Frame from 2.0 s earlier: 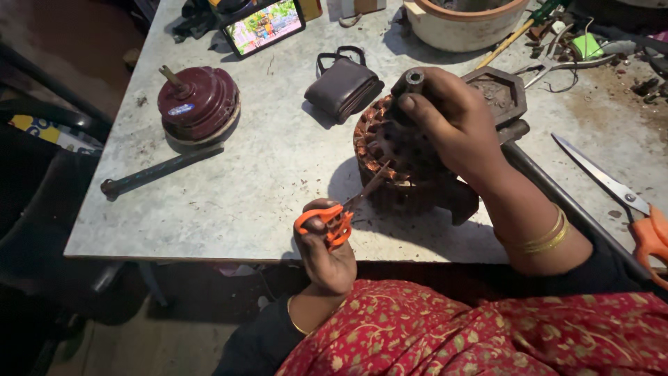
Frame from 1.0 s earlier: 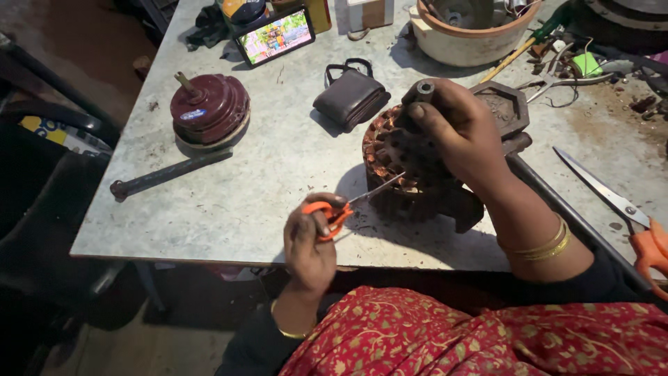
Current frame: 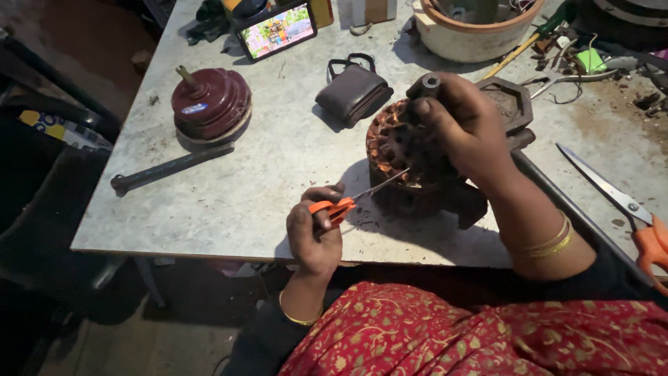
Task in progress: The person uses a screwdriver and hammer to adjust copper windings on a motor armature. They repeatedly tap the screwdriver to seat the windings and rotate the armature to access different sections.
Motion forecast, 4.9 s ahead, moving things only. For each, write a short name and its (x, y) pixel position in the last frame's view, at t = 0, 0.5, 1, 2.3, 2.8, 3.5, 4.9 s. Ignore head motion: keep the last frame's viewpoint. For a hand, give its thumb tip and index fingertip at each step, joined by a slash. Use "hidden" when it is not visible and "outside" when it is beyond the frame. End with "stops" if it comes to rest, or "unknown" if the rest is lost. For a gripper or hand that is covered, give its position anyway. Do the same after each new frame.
claw hammer with dark handle: (551, 192) (551, 192) (538, 200) (425, 225) (445, 237) (462, 253) (426, 261)
left hand: (297, 209)/(324, 227) (302, 208)/(321, 232) (305, 201)/(316, 232) (310, 200)/(320, 224) (307, 202)/(317, 228) (312, 205)/(319, 230) (316, 197)/(317, 227)
right hand: (424, 105)/(425, 78) (525, 159)/(544, 130) (556, 224)/(579, 201) (494, 238)/(493, 180) (521, 220)/(521, 177) (537, 227)/(540, 151) (505, 241)/(488, 192)

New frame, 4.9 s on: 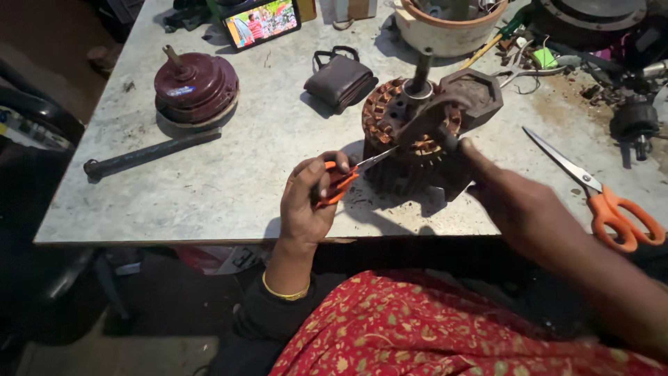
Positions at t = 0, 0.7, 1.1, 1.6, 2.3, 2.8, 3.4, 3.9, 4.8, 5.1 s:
small orange-handled scissors: (352, 172) (355, 171) (354, 174) (354, 182) (340, 183) (353, 191) (358, 195) stops
claw hammer with dark handle: (459, 153) (635, 166) (583, 101) (511, 131) (514, 152) (524, 133) stops
left hand: (316, 164)/(317, 194) (320, 166)/(320, 198) (318, 163)/(321, 192) (314, 181)/(318, 210) (296, 190)/(312, 214) (304, 195)/(321, 219) (311, 192)/(325, 220) stops
right hand: (489, 194)/(473, 151) (545, 185)/(537, 151) (531, 176)/(529, 130) (512, 193)/(518, 127) (524, 184)/(532, 143) (508, 155)/(515, 112) (418, 113)/(401, 74) (419, 111)/(408, 91) (416, 110)/(407, 87) (418, 110)/(409, 80)

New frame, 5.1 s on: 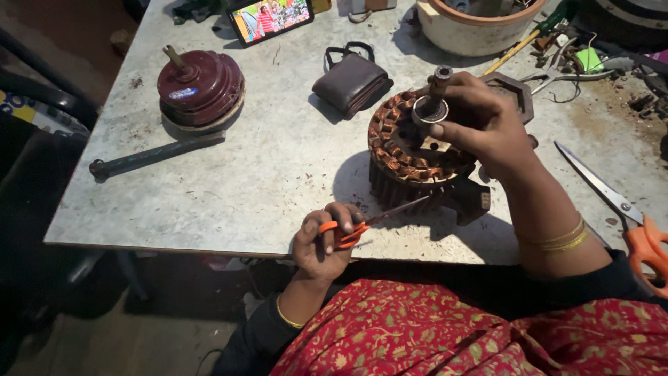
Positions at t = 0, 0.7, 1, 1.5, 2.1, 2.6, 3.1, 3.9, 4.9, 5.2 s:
small orange-handled scissors: (363, 225) (362, 225) (361, 226) (362, 227) (362, 229) (353, 210) (350, 219) (378, 217) (367, 214) (372, 219)
left hand: (308, 221)/(325, 251) (306, 222)/(325, 251) (308, 222)/(325, 252) (309, 225)/(325, 253) (309, 226)/(324, 254) (338, 231)/(333, 227) (337, 245)/(335, 239) (358, 256)/(385, 255) (354, 237)/(353, 244) (357, 245)/(371, 251)
right hand: (433, 136)/(426, 98) (425, 135)/(434, 96) (441, 135)/(431, 91) (435, 134)/(442, 98) (428, 134)/(459, 98) (437, 121)/(441, 95) (435, 121)/(437, 92) (435, 124)/(436, 96) stops

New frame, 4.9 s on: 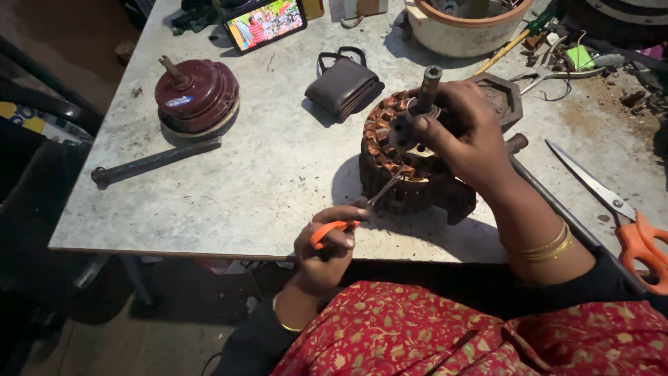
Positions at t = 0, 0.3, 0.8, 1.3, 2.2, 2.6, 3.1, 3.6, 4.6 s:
small orange-handled scissors: (359, 214) (362, 218) (365, 218) (367, 219) (355, 213) (350, 210) (354, 211) (327, 193) (326, 197)
left hand: (348, 236)/(346, 244) (349, 244)/(361, 249) (360, 250)/(366, 252) (368, 244)/(344, 251) (307, 234)/(342, 237) (302, 235)/(338, 235) (306, 237)/(339, 238) (269, 198)/(305, 205) (316, 211)/(303, 208)
right hand: (417, 125)/(425, 96) (418, 125)/(426, 95) (419, 126)/(427, 96) (417, 126)/(425, 96) (414, 127)/(425, 96) (416, 141)/(422, 91) (431, 131)/(431, 83) (421, 134)/(430, 93) (419, 140)/(428, 85)

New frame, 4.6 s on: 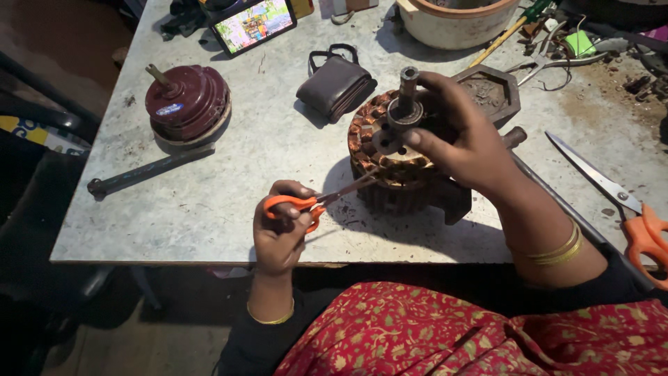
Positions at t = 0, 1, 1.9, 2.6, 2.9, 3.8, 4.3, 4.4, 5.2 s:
small orange-handled scissors: (318, 203) (318, 208) (333, 214) (326, 195) (326, 195) (328, 206) (325, 203) (325, 202) (359, 222)
left hand: (310, 217)/(295, 215) (318, 224)/(309, 227) (339, 222)/(324, 232) (313, 197)/(299, 198) (313, 199)/(299, 201) (293, 222)/(307, 226) (269, 208)/(298, 215) (268, 207)/(296, 215) (374, 261)/(350, 260)
right hand: (409, 141)/(417, 82) (429, 108)/(425, 78) (423, 111)/(413, 90) stops

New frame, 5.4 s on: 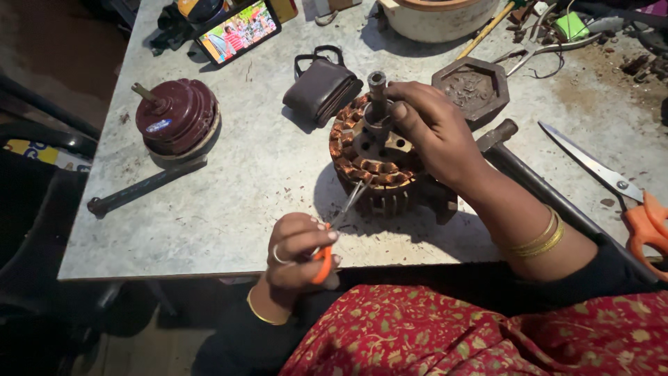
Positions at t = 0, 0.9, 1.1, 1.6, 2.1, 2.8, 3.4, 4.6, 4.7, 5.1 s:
small orange-handled scissors: (334, 227) (315, 216) (304, 201) (308, 195) (311, 205) (318, 208) (312, 203) (308, 198) stops
left hand: (345, 276)/(331, 260) (274, 244)/(298, 241) (254, 226)/(286, 222) (255, 193)/(280, 211) (257, 214)/(284, 221) (260, 222)/(291, 226) (264, 226)/(290, 224) (226, 195)/(272, 211) (228, 199)/(274, 213) (248, 217)/(277, 203)

